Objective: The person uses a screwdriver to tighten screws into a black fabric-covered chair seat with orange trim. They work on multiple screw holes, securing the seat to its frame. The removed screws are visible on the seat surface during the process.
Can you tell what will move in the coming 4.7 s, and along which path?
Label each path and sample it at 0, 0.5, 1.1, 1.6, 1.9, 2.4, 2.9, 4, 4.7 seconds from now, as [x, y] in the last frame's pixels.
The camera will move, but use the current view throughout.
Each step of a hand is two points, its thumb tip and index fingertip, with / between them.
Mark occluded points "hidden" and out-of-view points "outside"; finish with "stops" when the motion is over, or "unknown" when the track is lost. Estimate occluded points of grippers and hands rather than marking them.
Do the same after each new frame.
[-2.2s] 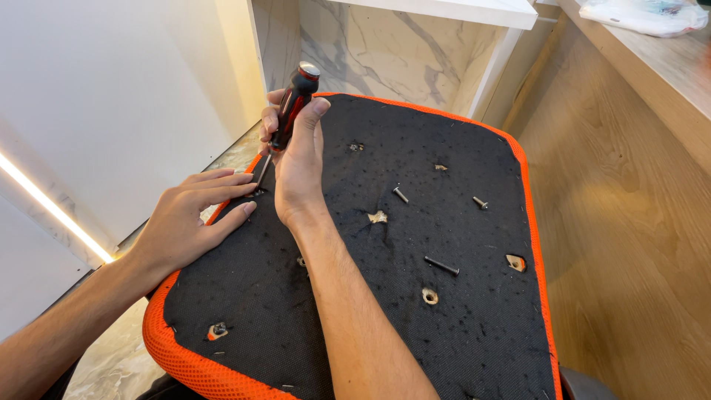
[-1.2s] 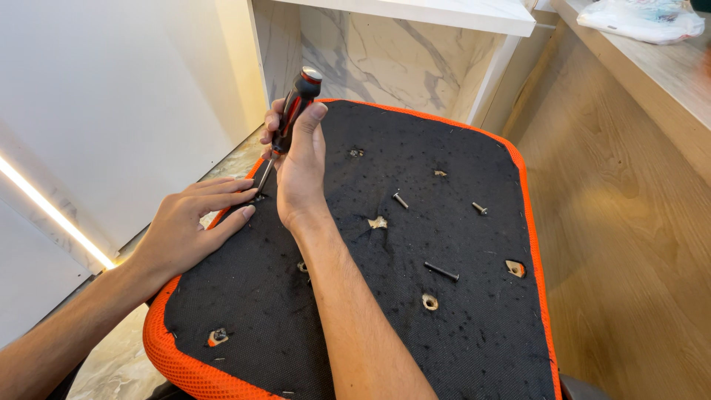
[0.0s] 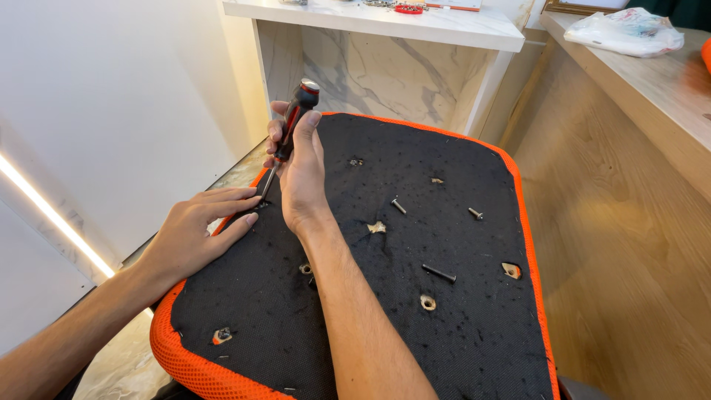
red and black screwdriver: [290, 133] [274, 127] [289, 133] [293, 133] [304, 140] [275, 131] [297, 136] [272, 131] [256, 127]
right hand: [316, 110]/[275, 112] [303, 107]/[270, 115] [319, 109]/[276, 117] [323, 112]/[280, 112] [346, 118]/[301, 119] [303, 114]/[265, 120] [334, 118]/[291, 117] [293, 110]/[273, 112] [244, 116]/[245, 103]

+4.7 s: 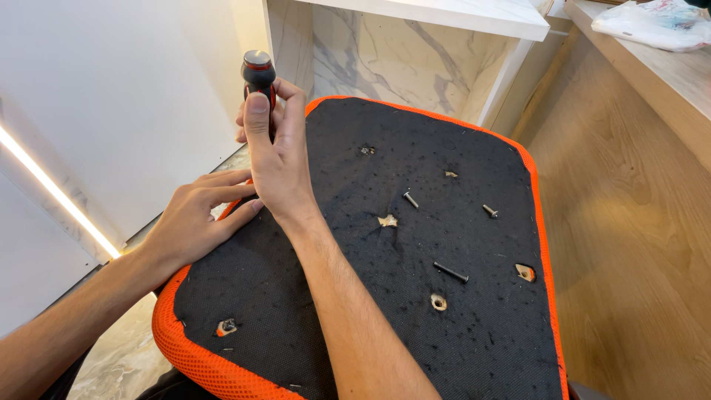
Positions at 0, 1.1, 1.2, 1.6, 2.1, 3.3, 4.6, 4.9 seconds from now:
red and black screwdriver: [267, 111] [295, 87] [297, 87] [303, 85] [297, 88] [277, 75] [263, 113] [276, 115]
right hand: [255, 99]/[255, 86] [278, 30]/[267, 73] [282, 33]/[268, 77] [285, 35]/[273, 79] [281, 44]/[269, 82] [256, 22]/[250, 69] [283, 94]/[247, 94] [298, 102]/[272, 104]

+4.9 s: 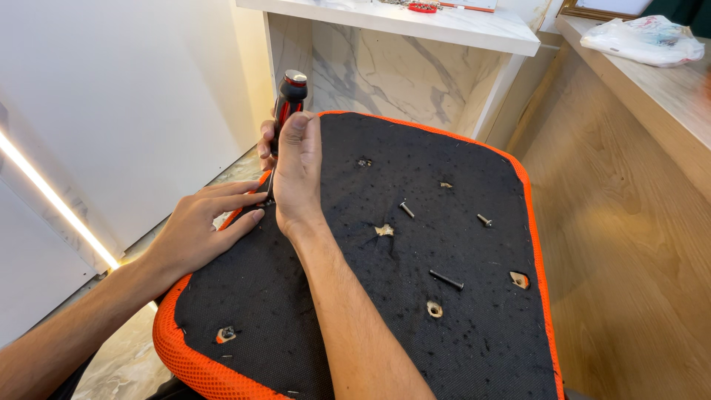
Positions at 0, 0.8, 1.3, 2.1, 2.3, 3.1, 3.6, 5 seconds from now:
red and black screwdriver: [280, 129] [249, 122] [271, 125] [267, 126] [272, 116] [271, 126] [284, 95] [258, 86]
left hand: [257, 218]/[265, 196] [258, 218]/[264, 202] [256, 219]/[265, 197] [258, 218]/[264, 197] [258, 217]/[256, 182] [259, 216]/[261, 186] [262, 204]/[265, 192] [265, 196]/[263, 191]
right hand: [302, 117]/[276, 118] [264, 118]/[233, 136] [295, 118]/[256, 122] [293, 116]/[251, 126] [284, 118]/[261, 128] [299, 115]/[251, 135] [258, 53]/[261, 82] [243, 56]/[232, 98]

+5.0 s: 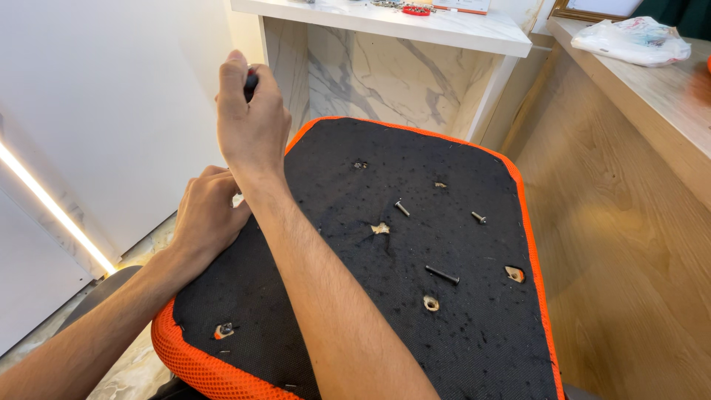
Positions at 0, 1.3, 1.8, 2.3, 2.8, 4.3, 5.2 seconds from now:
red and black screwdriver: [250, 89] [274, 118] [289, 124] [289, 128] [289, 133] [289, 124] [275, 130]
left hand: [260, 198]/[258, 193] [263, 205]/[260, 192] [268, 203]/[264, 192] [264, 203]/[264, 192] [267, 204]/[263, 192] [235, 202]/[257, 183] [227, 209]/[258, 183]
right hand: [234, 60]/[225, 101] [270, 127]/[255, 122] [304, 124]/[284, 132] [306, 129]/[281, 139] [311, 127]/[273, 135] [306, 122]/[283, 132] [303, 121]/[256, 134]

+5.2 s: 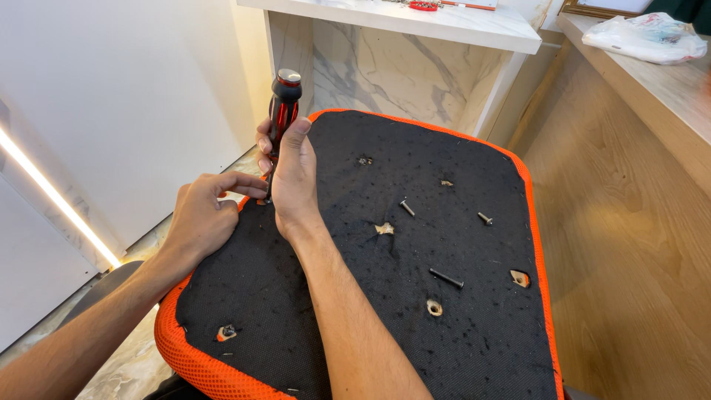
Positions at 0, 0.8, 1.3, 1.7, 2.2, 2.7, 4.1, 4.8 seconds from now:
red and black screwdriver: [280, 128] [286, 129] [287, 129] [282, 121] [291, 130] [301, 131] [305, 135] [297, 131]
left hand: [230, 207]/[262, 181] [223, 206]/[251, 164] [226, 206]/[256, 172] [227, 204]/[258, 174] [228, 205]/[263, 182] [228, 203]/[264, 181] [243, 206]/[268, 184] [245, 205]/[265, 186]
right hand: [310, 119]/[261, 131] [316, 123]/[268, 134] [312, 126]/[280, 128] [296, 123]/[274, 130] [324, 118]/[274, 126] [331, 123]/[287, 135] [334, 127]/[307, 135] [329, 125]/[281, 128]

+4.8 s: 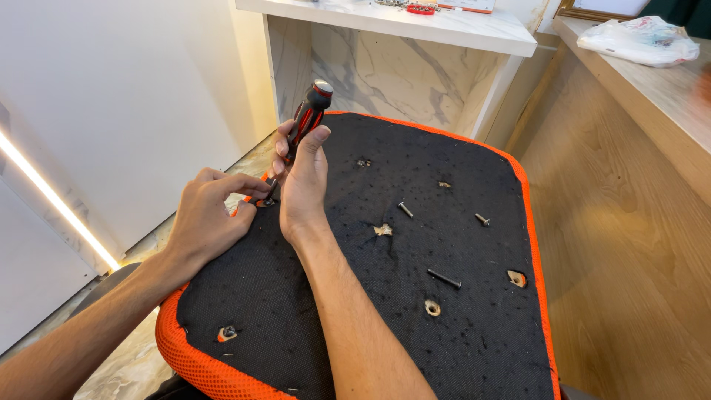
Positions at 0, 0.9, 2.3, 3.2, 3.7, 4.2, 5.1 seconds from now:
red and black screwdriver: [298, 133] [301, 135] [291, 130] [309, 133] [289, 121] [295, 133] [303, 136]
left hand: [247, 206]/[266, 188] [242, 204]/[260, 177] [267, 200]/[264, 188] [269, 199]/[267, 192] [268, 204]/[263, 194] [226, 206]/[263, 194] [228, 204]/[262, 197]
right hand: [330, 127]/[282, 130] [335, 128]/[286, 133] [321, 125]/[282, 134] [309, 141]/[319, 132] [299, 111]/[284, 122] [336, 115]/[289, 118] [348, 115]/[294, 118]

